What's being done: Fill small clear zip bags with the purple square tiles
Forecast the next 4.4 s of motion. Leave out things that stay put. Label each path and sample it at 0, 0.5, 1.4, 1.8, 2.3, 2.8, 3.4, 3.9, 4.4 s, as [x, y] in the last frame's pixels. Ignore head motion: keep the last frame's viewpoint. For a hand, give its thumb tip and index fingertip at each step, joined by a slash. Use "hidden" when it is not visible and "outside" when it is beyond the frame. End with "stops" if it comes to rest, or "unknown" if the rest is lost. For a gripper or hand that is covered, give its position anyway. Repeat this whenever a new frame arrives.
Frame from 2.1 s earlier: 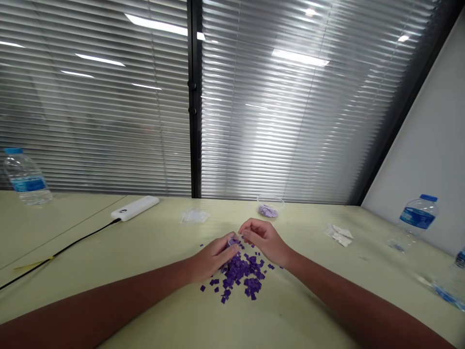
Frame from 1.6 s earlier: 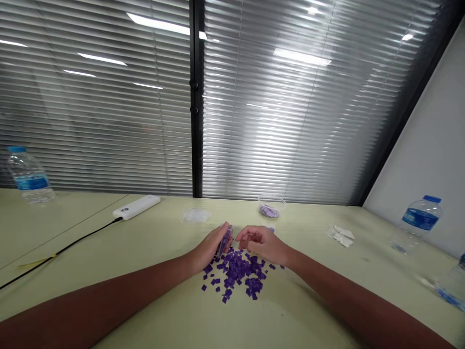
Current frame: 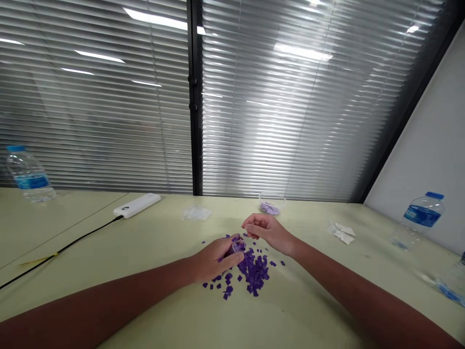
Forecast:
left hand: [246, 253]/[245, 256] [248, 268]/[240, 264] [247, 257]/[242, 259] stops
right hand: [245, 225]/[243, 230] [244, 255]/[242, 248] [246, 258]/[247, 255] [249, 268]/[244, 253] [245, 261]/[249, 256] [247, 260]/[248, 258] [241, 255]/[244, 252] [243, 257]/[242, 253] [244, 243]/[242, 243]

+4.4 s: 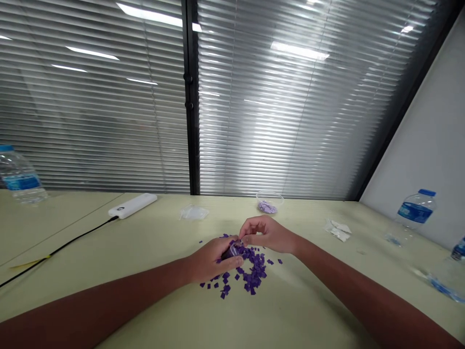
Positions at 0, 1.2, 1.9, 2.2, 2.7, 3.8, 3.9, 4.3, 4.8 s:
left hand: [245, 259]/[241, 260] [246, 264]/[246, 260] [247, 262]/[248, 257] [246, 259]/[246, 256] [248, 264]/[251, 253] [249, 268]/[253, 252] [249, 270]/[252, 253] [249, 273]/[253, 253] [249, 275]/[254, 252]
right hand: [241, 242]/[239, 242] [237, 249]/[233, 246] [237, 245]/[239, 246] [237, 244]/[245, 248] [238, 247]/[250, 253] [238, 248]/[249, 254] [238, 248]/[249, 255] stops

